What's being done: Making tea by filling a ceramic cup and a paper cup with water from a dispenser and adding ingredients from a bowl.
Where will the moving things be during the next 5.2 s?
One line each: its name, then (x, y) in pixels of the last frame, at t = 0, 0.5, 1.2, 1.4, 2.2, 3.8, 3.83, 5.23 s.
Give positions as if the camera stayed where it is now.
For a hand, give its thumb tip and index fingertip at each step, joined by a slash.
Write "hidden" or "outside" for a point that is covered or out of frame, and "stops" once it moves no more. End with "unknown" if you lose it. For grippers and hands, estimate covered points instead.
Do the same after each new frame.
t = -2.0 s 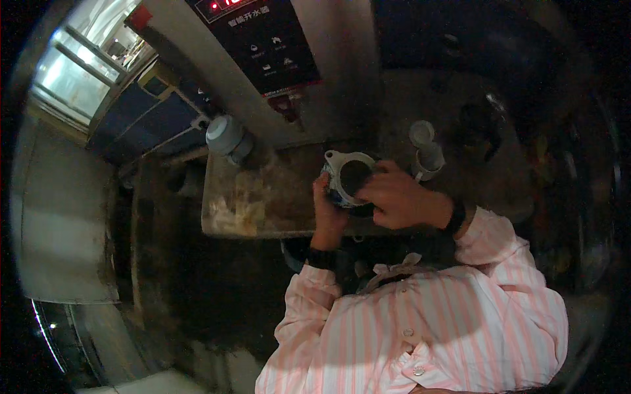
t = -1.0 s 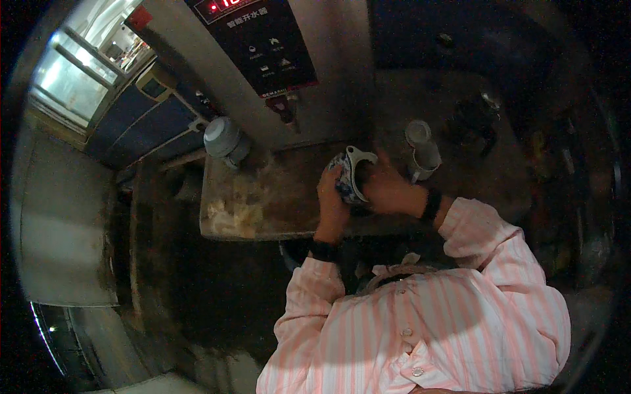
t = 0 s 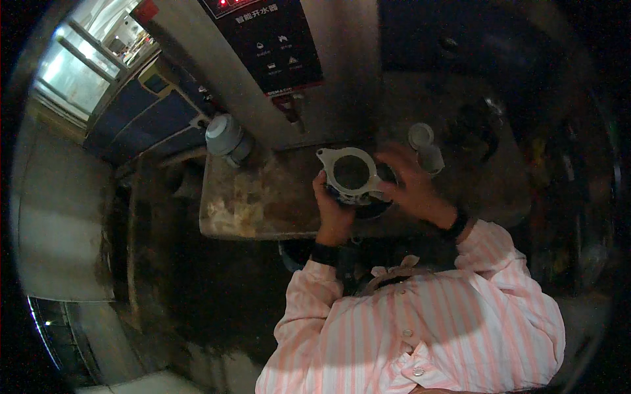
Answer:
blue and white ceramic teapot: (351, 176) (369, 165) (363, 156) (362, 157) (360, 151) (437, 188) (437, 188) (445, 188)
left hand: (323, 172)/(343, 160) (346, 168)/(358, 156) (360, 169)/(362, 157) (370, 176)/(368, 161) (344, 177)/(344, 167) (432, 171)/(428, 167) (433, 173)/(429, 169) (361, 199)/(361, 181)
right hand: (378, 188)/(379, 166) (395, 178)/(391, 184) (391, 187)/(397, 180) (396, 186)/(399, 180) (395, 185)/(399, 178) (450, 204)/(443, 206) (450, 204)/(442, 206) (460, 204)/(453, 205)

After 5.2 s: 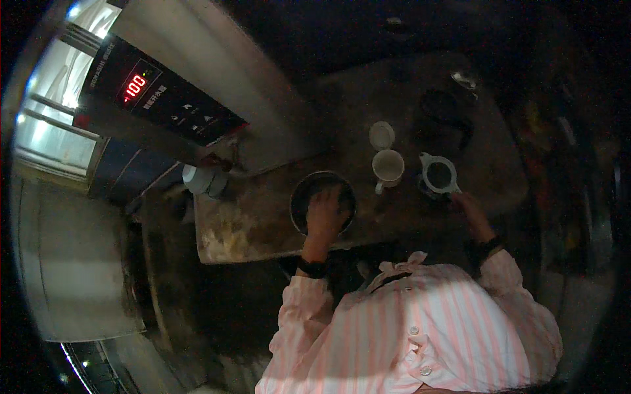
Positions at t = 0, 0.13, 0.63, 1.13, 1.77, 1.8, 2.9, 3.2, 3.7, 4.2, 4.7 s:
blue and white ceramic teapot: (438, 177) (439, 176) (439, 177) (439, 178) (447, 173) (447, 173) (285, 193) (282, 186) (274, 185) stops
metal mesh tea strainer: hidden hidden (330, 200) (335, 203) (389, 200) (392, 201) (284, 187) (279, 180) (272, 178) stops
red dispenser tap lever: (214, 162) (214, 162) (214, 162) (214, 162) (214, 162) (214, 162) (214, 162) (214, 162) (214, 162) (214, 162) (236, 179)
left hand: (343, 206)/(339, 187) (346, 207)/(343, 189) (317, 199)/(316, 185) (319, 202)/(331, 187) (375, 186)/(378, 180) (381, 188)/(383, 180) (228, 171)/(213, 149) (242, 182)/(233, 157) (259, 219)/(243, 198) (277, 223)/(268, 211) (247, 193)/(238, 180)
right hand: (457, 194)/(450, 195) (458, 194)/(452, 194) (457, 195)/(450, 194) (457, 196)/(452, 193) (462, 195)/(458, 195) (463, 197)/(459, 196) (308, 194)/(310, 197) (300, 187)/(302, 191) (287, 186)/(291, 189) stops

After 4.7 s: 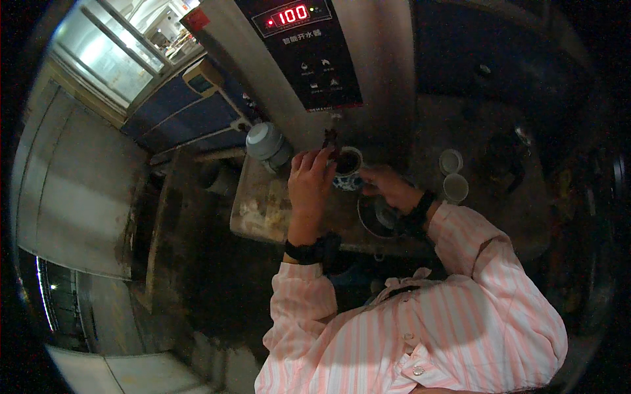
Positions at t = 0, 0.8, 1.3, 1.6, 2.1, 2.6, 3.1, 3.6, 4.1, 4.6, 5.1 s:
blue and white ceramic teapot: (347, 168) (348, 170) (348, 171) (348, 171) (347, 170) (346, 170) (385, 182) (407, 178) (413, 177) (414, 177) (408, 187)
blue and white teapot lid: (386, 218) (386, 218) (386, 218) (386, 218) (386, 218) (386, 218) (386, 218) (379, 203) (371, 187) (374, 181) (402, 183)
metal mesh tea strainer: (347, 163) (348, 163) (347, 164) (348, 164) (346, 164) (344, 164) (386, 178) (408, 172) (414, 173) (414, 174) hidden
red dispenser tap lever: (330, 146) (331, 145) (330, 144) (330, 144) (330, 144) (323, 120) stops
left hand: (331, 164)/(329, 148) (333, 162)/(328, 150) (331, 161)/(328, 148) (332, 161)/(328, 149) (331, 161)/(328, 149) (322, 134)/(317, 118) (358, 211)/(357, 205) (381, 224)/(386, 218) (366, 206)/(366, 192) (367, 191)/(363, 176) (394, 175)/(393, 171)
right hand: (361, 169)/(364, 177) (360, 170)/(362, 177) (362, 172)/(361, 176) (362, 172)/(360, 176) (361, 170)/(360, 175) (364, 172)/(359, 172) (409, 190)/(402, 192) (432, 185)/(425, 190) (436, 188)/(433, 191) (435, 187)/(435, 196) (427, 196)/(426, 205)

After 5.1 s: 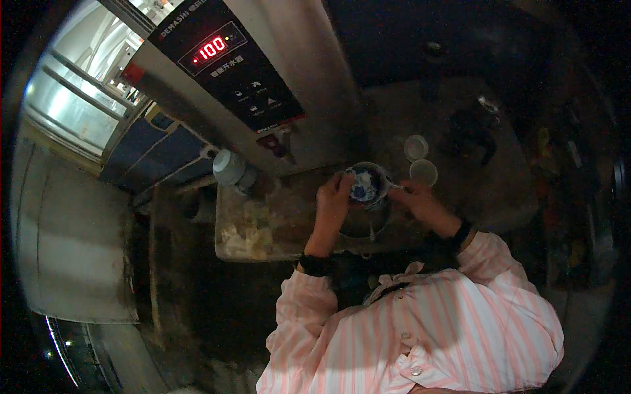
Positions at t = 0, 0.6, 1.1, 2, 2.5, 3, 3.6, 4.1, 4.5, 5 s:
blue and white ceramic teapot: (371, 186) (367, 194) (367, 200) (380, 183) (389, 177) (389, 175) (388, 172) (383, 167) stops
blue and white teapot lid: (362, 184) (364, 187) (363, 193) (375, 181) (377, 179) (378, 181) (379, 181) (377, 180) stops
left hand: (352, 178)/(352, 173) (354, 188)/(348, 176) (361, 196)/(360, 181) (385, 203)/(379, 178) (397, 207)/(377, 182) (402, 208)/(377, 184) (407, 208)/(377, 185) stops
right hand: (391, 191)/(393, 200) (388, 195)/(384, 200) (386, 200)/(384, 204) (402, 191)/(400, 195) (407, 182)/(407, 174) (403, 182)/(408, 169) (402, 183)/(406, 170) (399, 185)/(403, 173) stops

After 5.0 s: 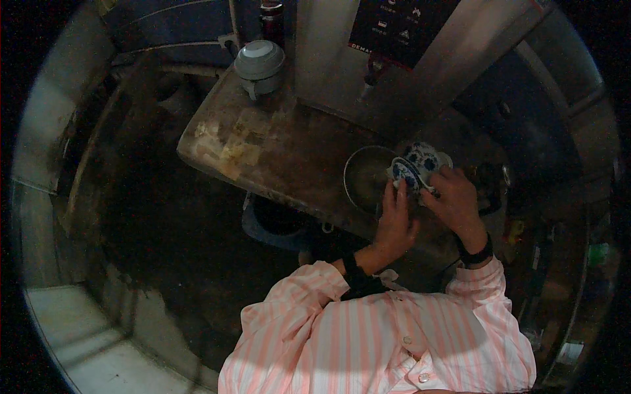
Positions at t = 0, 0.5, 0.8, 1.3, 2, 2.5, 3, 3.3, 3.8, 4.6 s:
blue and white ceramic teapot: (419, 165) (420, 162) (419, 162) (419, 163) (385, 184) (375, 169) (357, 142) (345, 139) stops
blue and white teapot lid: (405, 174) (405, 173) (404, 173) (404, 173) (384, 179) (373, 161) (384, 67) (382, 89) (354, 108) (357, 88)
metal mesh tea strainer: hidden hidden hidden hidden hidden (381, 161) (359, 134) (348, 129) (351, 128) (353, 131)
left hand: (414, 220)/(399, 181) (413, 218)/(400, 180) (411, 216)/(399, 181) (408, 214)/(398, 180) (381, 185)/(379, 169) (363, 151)/(361, 143) (370, 48)/(366, 50) (369, 72)/(364, 73) (340, 103)/(342, 97) (348, 87)/(346, 79)
right hand: (426, 194)/(434, 184) (427, 195)/(434, 183) (426, 196)/(433, 184) (424, 196)/(432, 185) (406, 196)/(406, 197) (400, 180)/(390, 183) (379, 153)/(367, 152) (367, 149)/(355, 149) (366, 145)/(358, 153) (366, 148)/(366, 158)

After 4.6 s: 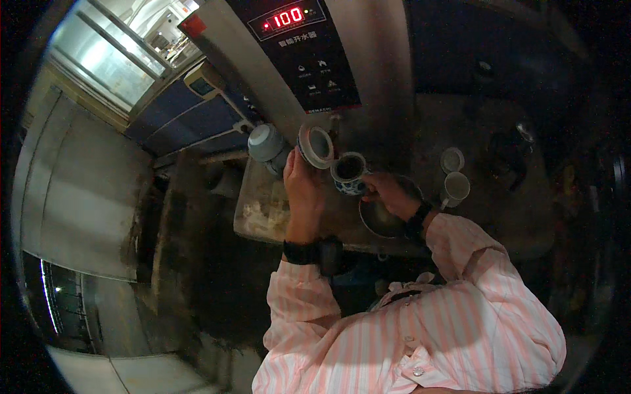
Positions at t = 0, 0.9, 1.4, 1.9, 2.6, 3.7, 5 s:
left hand: (306, 150)/(308, 142) (316, 161)/(311, 145) (308, 153)/(314, 148) (300, 150)/(313, 146) (308, 153)/(314, 143) (318, 158)/(314, 147) (322, 163)/(313, 145)

